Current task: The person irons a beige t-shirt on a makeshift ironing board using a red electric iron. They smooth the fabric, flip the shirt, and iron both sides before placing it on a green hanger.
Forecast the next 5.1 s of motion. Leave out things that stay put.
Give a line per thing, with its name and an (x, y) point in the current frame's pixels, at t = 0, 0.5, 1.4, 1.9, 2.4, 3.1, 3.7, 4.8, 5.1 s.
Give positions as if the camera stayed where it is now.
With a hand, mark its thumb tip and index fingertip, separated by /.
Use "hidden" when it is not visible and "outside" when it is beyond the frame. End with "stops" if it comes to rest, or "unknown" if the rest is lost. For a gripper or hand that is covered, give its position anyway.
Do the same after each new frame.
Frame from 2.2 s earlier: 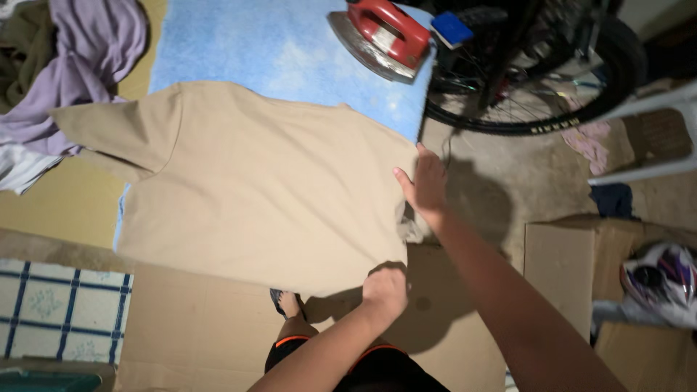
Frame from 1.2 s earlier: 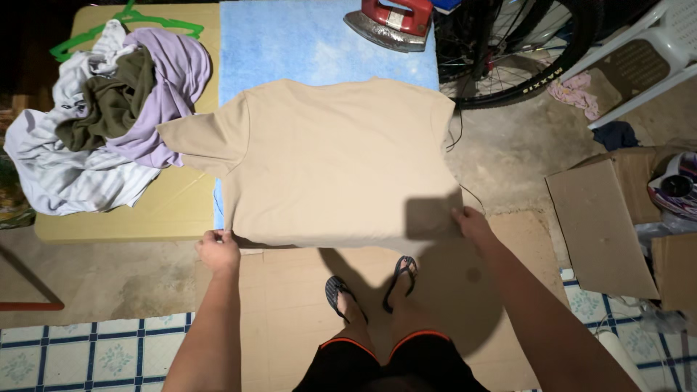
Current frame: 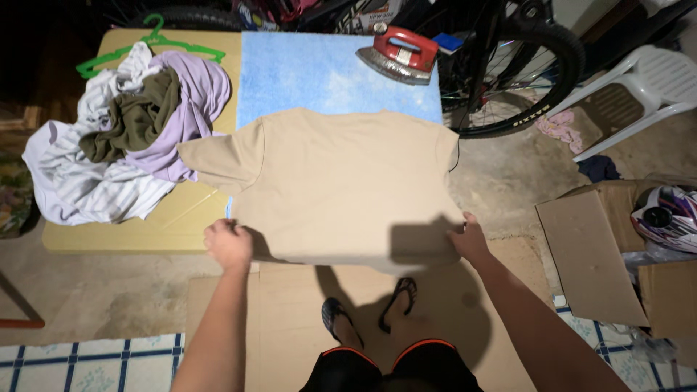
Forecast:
beige t-shirt: (338, 187) (332, 185) (339, 200) (338, 196) (339, 173) (337, 172) (330, 172) stops
red electric iron: (400, 56) (400, 56) (400, 56) (400, 56) (400, 56) (400, 56) (392, 61) (397, 200) (401, 207)
left hand: (238, 229)/(230, 223) (304, 174)/(297, 167) (307, 119)/(292, 117) (303, 118)/(304, 116) (304, 98)/(297, 97) (294, 98)/(286, 93) (364, 177)/(322, 147) (322, 219)/(285, 194) (303, 227)/(266, 198)
right hand: (448, 233)/(462, 214) (445, 173)/(448, 166) (386, 137)/(391, 133) (391, 132)/(393, 131) (394, 108)/(403, 108) (410, 97)/(420, 94) (400, 52)/(407, 35) (402, 203)/(399, 188) (403, 205)/(406, 197)

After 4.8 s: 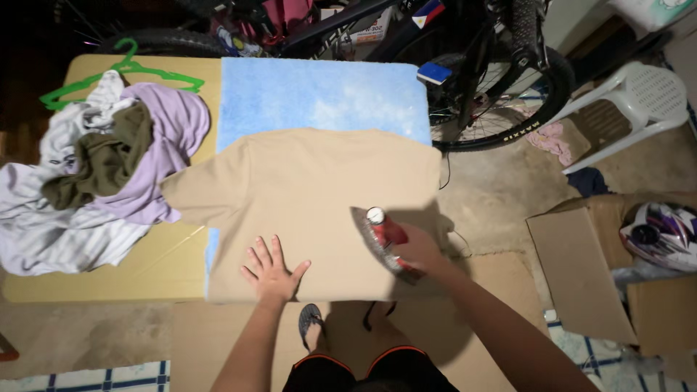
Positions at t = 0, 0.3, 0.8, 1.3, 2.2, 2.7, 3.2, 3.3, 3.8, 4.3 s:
red electric iron: (387, 242) (393, 246) (419, 252) (434, 253) (368, 264) (314, 258) (312, 257) (312, 257) (309, 267) (301, 263)
left hand: (308, 262)/(270, 235) (288, 270)/(250, 239) (282, 268)/(252, 238) (337, 271)/(301, 251) (270, 293)/(253, 275) (238, 273)/(232, 257) (222, 272)/(231, 258) (221, 273)/(231, 254) (213, 280)/(216, 250) (230, 262)/(227, 245)
right hand: (392, 249)/(388, 231) (393, 250)/(396, 240) (428, 253)/(434, 248) (444, 253)/(443, 245) (370, 271)/(371, 260) (291, 273)/(307, 260) (290, 268)/(303, 258) (290, 269)/(303, 259) (294, 278)/(301, 262) (283, 271)/(300, 257)

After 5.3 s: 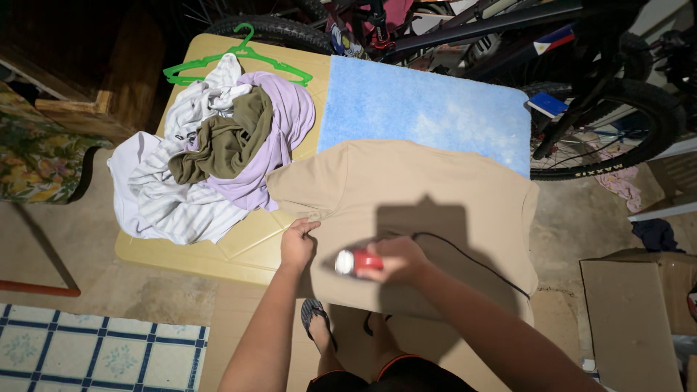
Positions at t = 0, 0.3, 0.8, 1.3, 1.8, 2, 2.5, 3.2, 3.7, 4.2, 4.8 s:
red electric iron: (365, 265) (361, 249) (390, 219) (389, 202) (397, 196) (392, 194) (395, 178) (391, 174) (381, 184) (427, 200) (472, 219)
left hand: (305, 239)/(316, 223) (308, 239)/(316, 221) (310, 233)/(314, 220) (313, 225)/(312, 217) (337, 173)/(341, 169) (347, 167)/(353, 157) (346, 145)/(345, 141) (383, 139)/(385, 137) (351, 140)/(352, 139) (371, 190)/(357, 161) (373, 203)/(354, 161)
right hand: (360, 274)/(371, 259) (351, 256)/(370, 247) (383, 217)/(397, 210) (383, 202)/(399, 194) (390, 193)/(407, 198) (386, 188)/(407, 196) (390, 172)/(407, 188) (385, 169)/(401, 183) (374, 181)/(396, 189) (422, 196)/(440, 206) (466, 218)/(485, 221)

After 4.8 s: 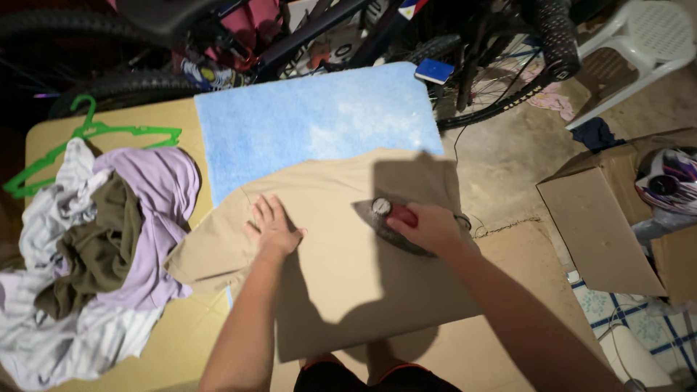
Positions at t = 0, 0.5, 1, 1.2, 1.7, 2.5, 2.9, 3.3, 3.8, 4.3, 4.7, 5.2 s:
red electric iron: (396, 223) (379, 244) (340, 275) (346, 305) (414, 299) (437, 270) (439, 291) (311, 338) (421, 256) (448, 247) (340, 287) (393, 212)
left hand: (305, 231)/(271, 196) (306, 264)/(279, 244) (304, 295)/(280, 273) (308, 311)/(280, 286) (289, 329)/(246, 304) (284, 332)/(247, 300) (283, 332)/(245, 297) (271, 333)/(247, 300) (268, 329)/(245, 296) (266, 325)/(244, 303) (293, 300)/(260, 281) (301, 276)/(256, 264)
right hand: (390, 226)/(410, 220) (373, 254)/(390, 240) (326, 276)/(347, 270) (333, 306)/(353, 293) (407, 289)/(414, 291) (433, 256)/(449, 255) (432, 279)/(437, 277) (304, 344)/(316, 322) (421, 253)/(432, 242) (450, 248)/(451, 235) (331, 291)/(345, 272) (387, 207)/(403, 203)

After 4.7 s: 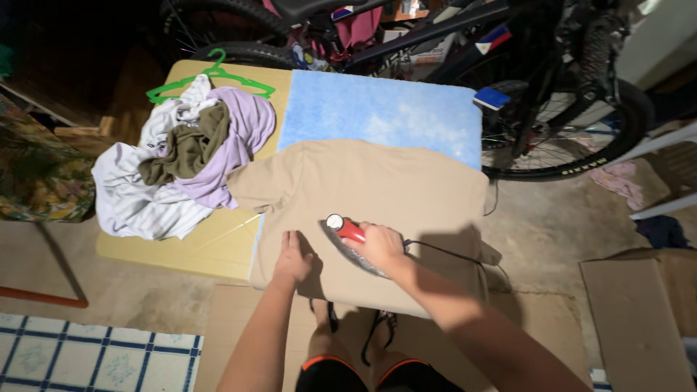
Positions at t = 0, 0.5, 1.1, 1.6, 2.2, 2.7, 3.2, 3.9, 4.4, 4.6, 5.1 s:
red electric iron: (353, 243) (419, 201) (398, 204) (351, 179) (429, 203) (418, 192) (454, 173) (442, 197) (457, 172) (457, 180) (461, 182)
left hand: (310, 257)/(289, 231) (323, 234)/(291, 215) (318, 225)/(307, 185) (307, 235)/(291, 189) (308, 215)/(295, 194) (360, 224)/(349, 183) (345, 227)/(338, 182) (341, 229)/(337, 181) stops
right hand: (343, 242)/(360, 234) (414, 193)/(430, 197) (389, 202)/(404, 195) (346, 173)/(365, 177) (429, 190)/(441, 206) (418, 182)/(435, 192) (455, 159)/(472, 165) (438, 194)/(456, 197) (455, 161)/(475, 170) (451, 173)/(467, 179) (461, 169)/(476, 175)

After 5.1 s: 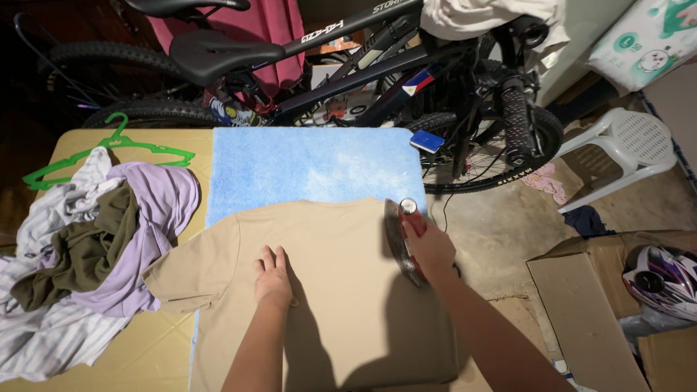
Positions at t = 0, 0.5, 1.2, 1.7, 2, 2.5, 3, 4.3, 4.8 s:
red electric iron: (408, 237) (380, 259) (318, 234) (354, 241) (407, 251) (442, 251) (346, 265) (252, 255) (247, 251)
left hand: (293, 307)/(277, 246) (290, 303)/(274, 243) (275, 277)/(258, 213) (281, 272)/(250, 211) (283, 250)/(272, 212) (368, 299)/(330, 261) (302, 308)/(272, 289) (169, 253)/(171, 258) (166, 260)/(169, 268)
right hand: (406, 225)/(421, 227) (378, 262)/(389, 252) (313, 234)/(337, 233) (352, 238)/(373, 241) (405, 240)/(425, 245) (433, 239)/(452, 249) (339, 256)/(353, 253) (245, 258)/(268, 249) (242, 254)/(265, 244)

